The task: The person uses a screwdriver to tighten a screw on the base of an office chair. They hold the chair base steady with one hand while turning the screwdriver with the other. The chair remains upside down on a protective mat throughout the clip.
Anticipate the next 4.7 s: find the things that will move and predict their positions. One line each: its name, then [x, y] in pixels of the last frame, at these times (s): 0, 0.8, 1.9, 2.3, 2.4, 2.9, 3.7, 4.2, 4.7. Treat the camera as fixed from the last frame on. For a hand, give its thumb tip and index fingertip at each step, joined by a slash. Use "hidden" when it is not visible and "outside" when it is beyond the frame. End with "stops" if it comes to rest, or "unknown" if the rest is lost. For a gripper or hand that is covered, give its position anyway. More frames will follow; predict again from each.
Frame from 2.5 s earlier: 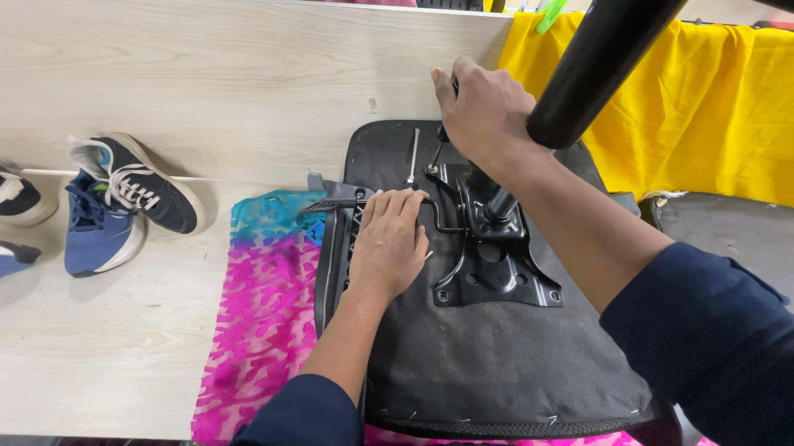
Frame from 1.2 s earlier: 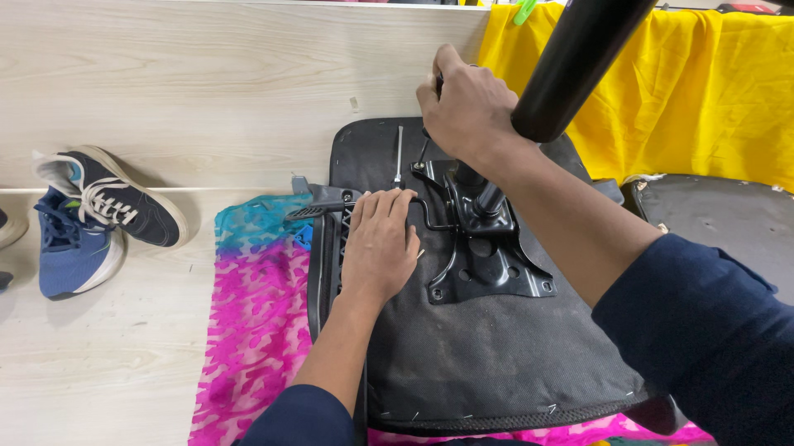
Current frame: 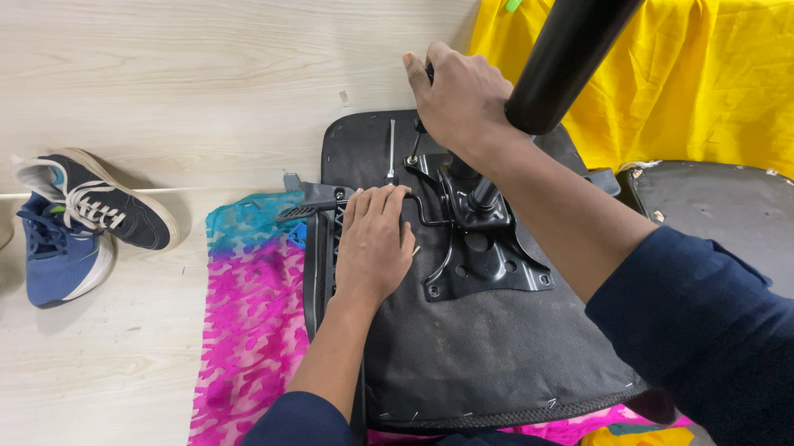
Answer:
right hand: [415, 59]/[436, 74] [427, 56]/[437, 58] [419, 62]/[435, 63] [419, 64]/[432, 63] [417, 65]/[431, 63] [419, 63]/[428, 62] [406, 61]/[435, 69] stops

